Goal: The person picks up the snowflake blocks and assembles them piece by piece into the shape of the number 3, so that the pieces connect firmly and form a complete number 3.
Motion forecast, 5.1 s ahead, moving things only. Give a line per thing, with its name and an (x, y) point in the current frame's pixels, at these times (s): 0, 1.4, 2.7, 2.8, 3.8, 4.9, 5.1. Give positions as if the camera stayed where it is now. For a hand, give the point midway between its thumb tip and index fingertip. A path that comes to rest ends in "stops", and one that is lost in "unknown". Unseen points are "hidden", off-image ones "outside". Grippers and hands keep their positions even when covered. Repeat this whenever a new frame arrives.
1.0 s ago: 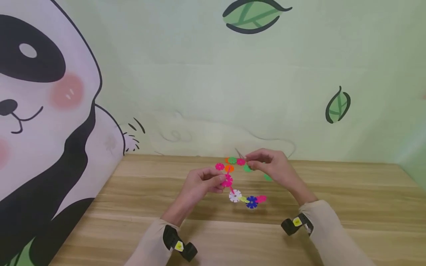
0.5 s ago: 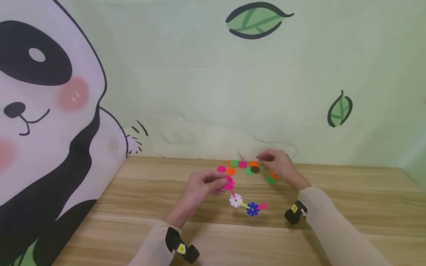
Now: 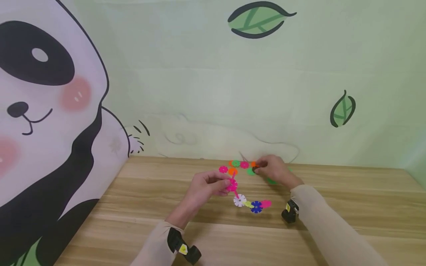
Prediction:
brown snowflake block: (256, 170) (243, 167) (240, 168) (240, 168) stops
right hand: (249, 166) (240, 162) (239, 163) stops

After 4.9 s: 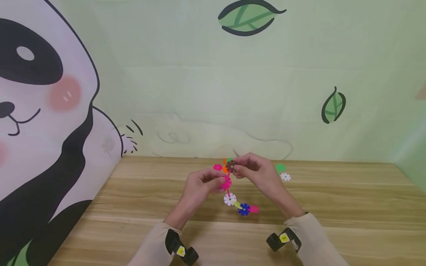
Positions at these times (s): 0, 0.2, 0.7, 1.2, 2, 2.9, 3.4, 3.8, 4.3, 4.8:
multicolored snowflake block chain: (227, 183) (227, 184) (227, 185) (224, 187) (222, 191) stops
brown snowflake block: (230, 167) (230, 167) (229, 169) (227, 172) (224, 175) stops
green snowflake block: hidden hidden hidden hidden hidden (249, 171) (249, 172) (249, 172) (247, 168) (237, 167)
right hand: (230, 163) (230, 162) (230, 164) (227, 167) (224, 171) (247, 159) (242, 167) (242, 169) (243, 165) (236, 163)

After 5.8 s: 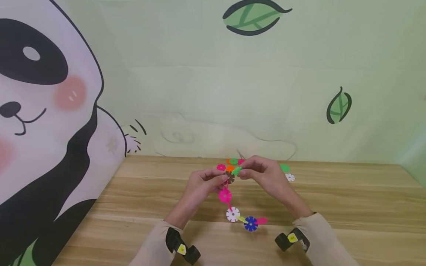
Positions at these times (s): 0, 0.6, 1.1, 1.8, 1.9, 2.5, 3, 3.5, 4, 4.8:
multicolored snowflake block chain: (225, 197) (225, 198) (225, 200) (230, 199) (232, 199) (233, 200) (232, 200) stops
right hand: (236, 168) (235, 170) (234, 171) (232, 169) (232, 169) (230, 170) (242, 152) (245, 156) (246, 162) (247, 163)

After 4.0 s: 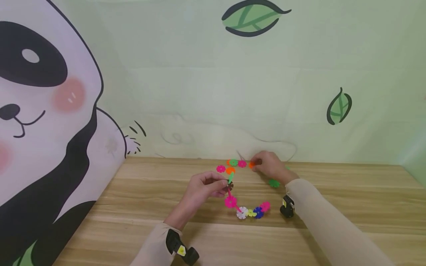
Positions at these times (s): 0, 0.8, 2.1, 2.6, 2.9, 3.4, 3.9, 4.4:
multicolored snowflake block chain: (231, 202) (229, 201) (226, 204) (224, 204) (223, 203) (223, 203) (224, 203) (225, 209)
brown snowflake block: (230, 185) (229, 185) (228, 186) (227, 186) (226, 186) (225, 186) (227, 187) (223, 192)
green snowflake block: (230, 178) (230, 178) (231, 178) (230, 179) (229, 179) (229, 180) (229, 180) (226, 186)
orange snowflake block: (252, 165) (251, 171) (239, 169) (237, 171) (235, 172) (233, 173) (234, 173) (230, 177)
right hand: (246, 163) (247, 164) (236, 163) (234, 167) (233, 168) (232, 170) (233, 168) (230, 172)

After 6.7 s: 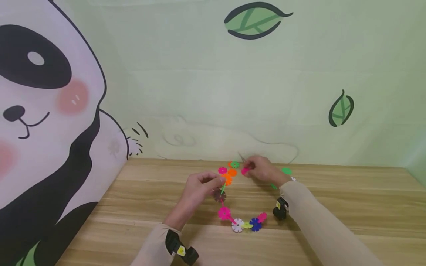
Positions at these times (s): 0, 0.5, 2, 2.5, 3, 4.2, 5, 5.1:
orange snowflake block: (228, 180) (228, 180) (228, 181) (229, 182) (228, 182) (226, 185) (220, 183) (219, 183)
pink snowflake block: (246, 171) (242, 169) (237, 176) (239, 177) (236, 179) (231, 180) (225, 177) (225, 176)
right hand: (240, 169) (240, 167) (236, 173) (234, 175) (234, 175) (247, 162) (237, 162) (234, 163)

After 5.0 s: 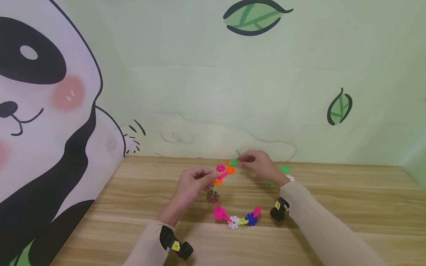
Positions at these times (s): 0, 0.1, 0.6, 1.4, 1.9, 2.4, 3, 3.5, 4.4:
pink snowflake block: (220, 168) (220, 168) (220, 168) (228, 170) (234, 169) (240, 160) (239, 167) (236, 171) (237, 172)
orange snowflake block: (230, 170) (230, 170) (230, 170) (237, 174) (242, 174) (242, 172) hidden hidden hidden
right hand: (235, 160) (232, 162) (224, 163) (225, 165) (230, 165) (237, 160) (234, 163) (234, 167) (234, 168)

